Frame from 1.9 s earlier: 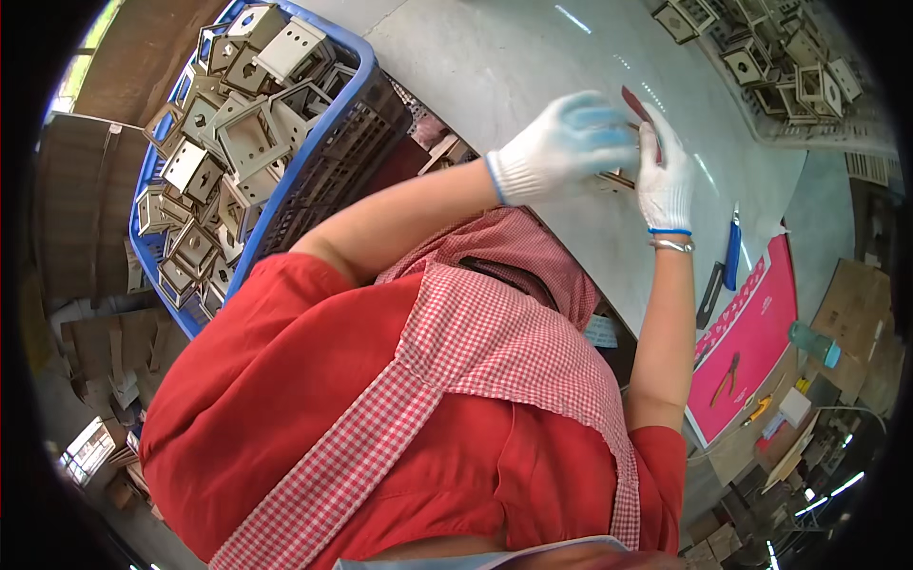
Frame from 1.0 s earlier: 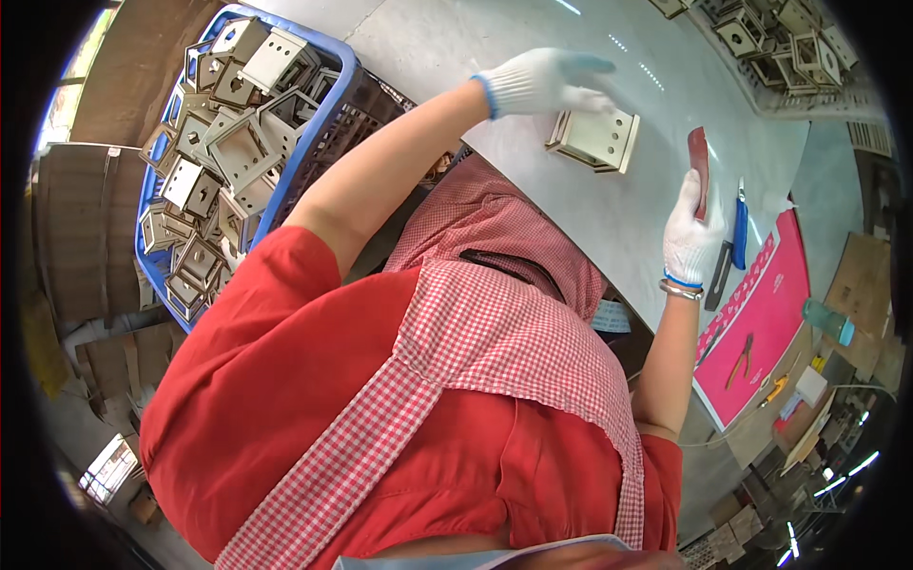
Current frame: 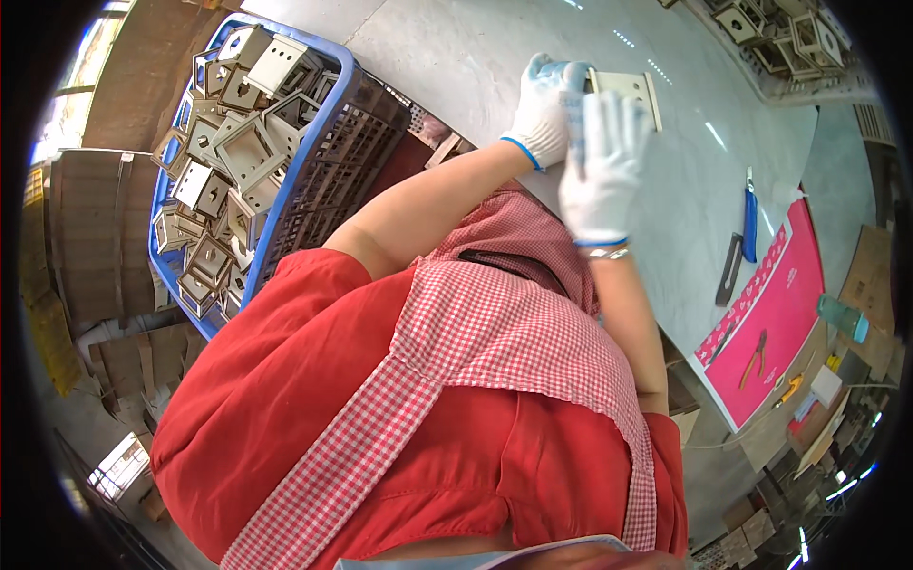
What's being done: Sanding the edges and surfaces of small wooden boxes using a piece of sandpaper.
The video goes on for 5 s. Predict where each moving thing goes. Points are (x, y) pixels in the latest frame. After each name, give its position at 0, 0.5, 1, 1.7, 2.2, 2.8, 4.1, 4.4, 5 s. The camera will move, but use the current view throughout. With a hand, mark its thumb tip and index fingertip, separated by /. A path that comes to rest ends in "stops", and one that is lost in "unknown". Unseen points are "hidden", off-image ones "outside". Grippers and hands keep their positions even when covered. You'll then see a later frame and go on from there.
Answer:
red sandpaper sheet: (576, 125) (552, 187) (700, 238) (677, 214) (702, 215) (703, 233) (684, 230) stops
small wooden box: (623, 103) (630, 97) (147, 141) hidden hidden hidden hidden hidden hidden
left hand: (591, 123)/(585, 79) (582, 82)/(579, 77) (155, 127)/(120, 157) (172, 242)/(175, 248) (224, 121)/(207, 115) (485, 17)/(453, 3) outside outside outside
right hand: (580, 146)/(598, 96) (541, 183)/(537, 144) (703, 250)/(705, 242) (678, 227)/(686, 220) (693, 224)/(701, 204) (700, 233)/(706, 217) (677, 227)/(692, 205) (674, 237)/(688, 213) (673, 232)/(687, 213)

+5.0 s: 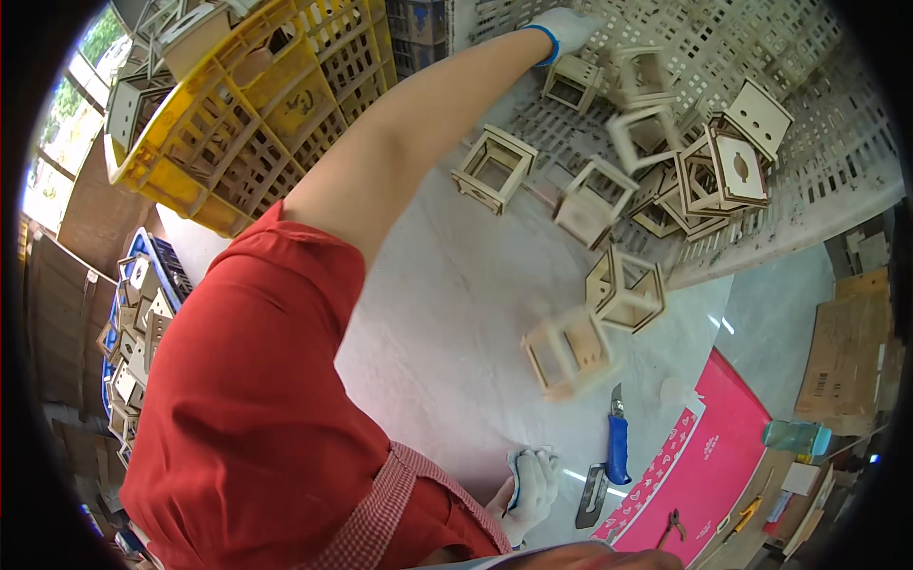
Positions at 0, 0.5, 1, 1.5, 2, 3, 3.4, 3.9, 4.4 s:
red sandpaper sheet: (514, 477) (514, 474) (506, 478) (505, 467) (502, 471) (502, 460) (520, 441) (509, 368) (371, 459)
small wooden box: (568, 351) (570, 392) (570, 392) (570, 392) (570, 392) (578, 394) (472, 364) (460, 422) (488, 391)
flat wooden panel with round hole: hidden hidden hidden (634, 168) (716, 494) (724, 491) stops
small wooden box: (625, 288) (618, 312) stops
small wooden box: (595, 201) (563, 266) stops
left hand: (608, 50)/(583, 51) (611, 62)/(597, 74) (554, 84)/(549, 76) (612, 138)/(611, 132) (716, 507)/(710, 502) (560, 408)/(594, 394) (452, 341)/(478, 323) (460, 455)/(470, 391) (457, 403)/(475, 379)
right hand: (510, 474)/(520, 460) (515, 473)/(523, 460) (507, 475)/(516, 465) (504, 465)/(528, 449) (501, 463)/(519, 456) (506, 456)/(523, 443) (517, 444)/(536, 429) (493, 390)/(502, 399) (398, 463)/(375, 432)

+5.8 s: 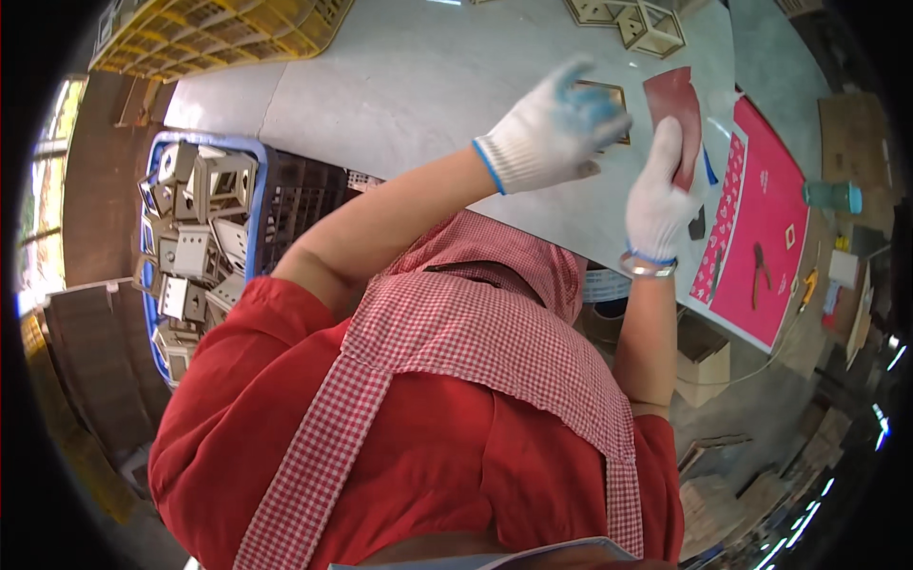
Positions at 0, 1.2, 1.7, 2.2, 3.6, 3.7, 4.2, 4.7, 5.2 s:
red sandpaper sheet: (675, 117) (478, 128) (513, 58) (528, 6) (554, 138) (578, 146) (603, 181) (483, 151) (449, 170)
small wooden box: (599, 114) (560, 114) (544, 120) (539, 105) (510, 113) (516, 113) (505, 114) (554, 117) (552, 118)
left hand: (599, 143)/(608, 108) (529, 144)/(530, 135) (541, 154)/(536, 144) (543, 121)/(533, 112) (498, 138)/(490, 114) (497, 138)/(488, 116) (483, 140)/(473, 129) (534, 151)/(531, 142) (545, 156)/(549, 136)
right hand: (648, 127)/(653, 119) (504, 110)/(503, 72) (509, 76)/(529, 67) (534, 36)/(536, 20) (563, 136)/(525, 104) (581, 140)/(545, 106) (625, 170)/(583, 145) (505, 184)/(484, 116) (480, 175)/(460, 122)

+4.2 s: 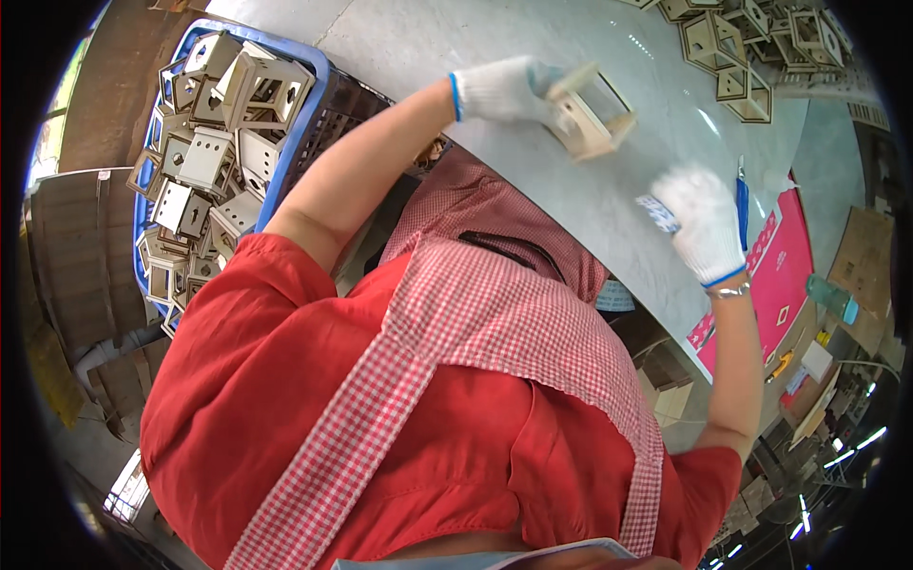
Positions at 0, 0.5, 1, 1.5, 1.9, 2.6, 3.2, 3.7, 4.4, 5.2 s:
red sandpaper sheet: (659, 214) (562, 144) (536, 158) (629, 128) (582, 133) (604, 83) (623, 103) (640, 123) (562, 129) hidden
small wooden box: (589, 113) (632, 133) (630, 133) (611, 132) (641, 143) (624, 154) (620, 99) (598, 109) (627, 110) (612, 125)
left hand: (561, 131)/(551, 115) (602, 158)/(602, 148) (611, 167)/(620, 149) (616, 168)/(619, 150) (602, 162)/(607, 154) (617, 195)/(630, 163) (611, 117)/(595, 113) (573, 118)/(584, 130) (610, 140)/(615, 124) (603, 158)/(607, 144)
right hand: (681, 211)/(654, 174) (571, 184)/(578, 113) (561, 172)/(569, 117) (636, 110)/(652, 94) (587, 139)/(596, 99) (603, 90)/(613, 99) (657, 136)/(646, 89) (645, 144)/(627, 88) (566, 151)/(573, 93) (595, 121)/(603, 91)

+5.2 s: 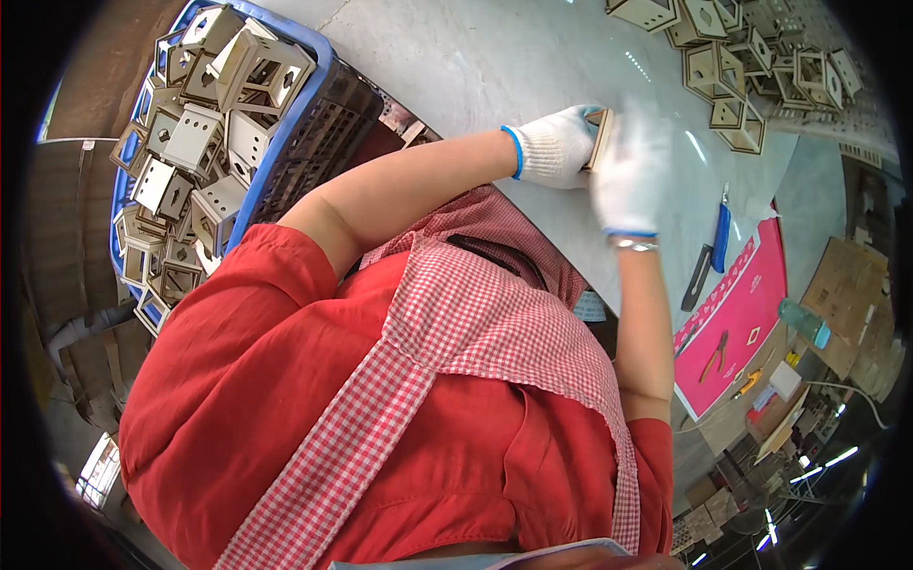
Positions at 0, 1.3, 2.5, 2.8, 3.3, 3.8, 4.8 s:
red sandpaper sheet: hidden (631, 67) (621, 131) (594, 138) (524, 159) (668, 97) (618, 69)
small wooden box: (603, 141) (629, 151) (599, 125) (606, 121) (617, 134) (613, 141) (620, 147)
left hand: (592, 172)/(596, 160) (623, 170)/(611, 159) (588, 157)/(590, 148) (598, 153)/(609, 136) (595, 130)/(600, 129) (602, 169)/(599, 158) (610, 187)/(605, 164)
right hand: (591, 138)/(602, 109) (624, 83)/(628, 86) (641, 162)/(656, 116) (622, 139)/(642, 104) (549, 166)/(556, 122) (645, 107)/(637, 112) (603, 89)/(612, 83)

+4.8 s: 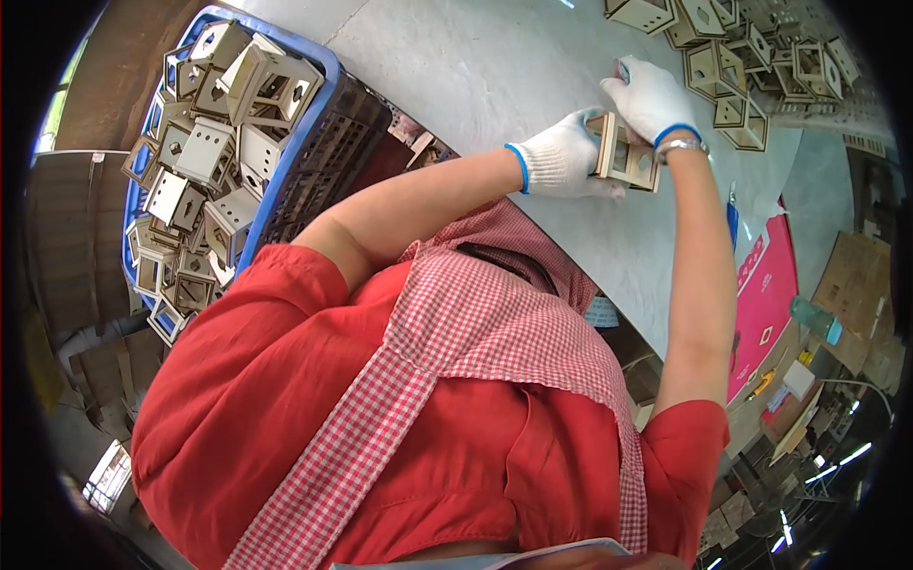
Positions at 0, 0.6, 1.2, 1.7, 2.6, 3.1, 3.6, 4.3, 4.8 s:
red sandpaper sheet: (622, 74) (628, 118) (623, 136) (682, 147) (629, 73) (675, 141) (570, 149) (697, 217) (664, 139)
small wooden box: (626, 152) (601, 114) (605, 130) (613, 132) (611, 146) (633, 147) (642, 147) (632, 149) (641, 173)
left hand: (618, 192)/(613, 170) (606, 150)/(605, 142) (600, 159)/(605, 153) (599, 157)/(613, 143) (607, 160)/(605, 143) (626, 175)/(618, 163) (595, 178)/(620, 158) (598, 181)/(613, 159) (625, 191)/(641, 138)
right hand: (607, 95)/(617, 89) (643, 130)/(641, 78) (640, 162)/(653, 116) (664, 154)/(683, 124) (605, 103)/(617, 80) (674, 139)/(684, 118) (581, 159)/(604, 103) (676, 214)/(695, 183) (662, 159)/(671, 135)

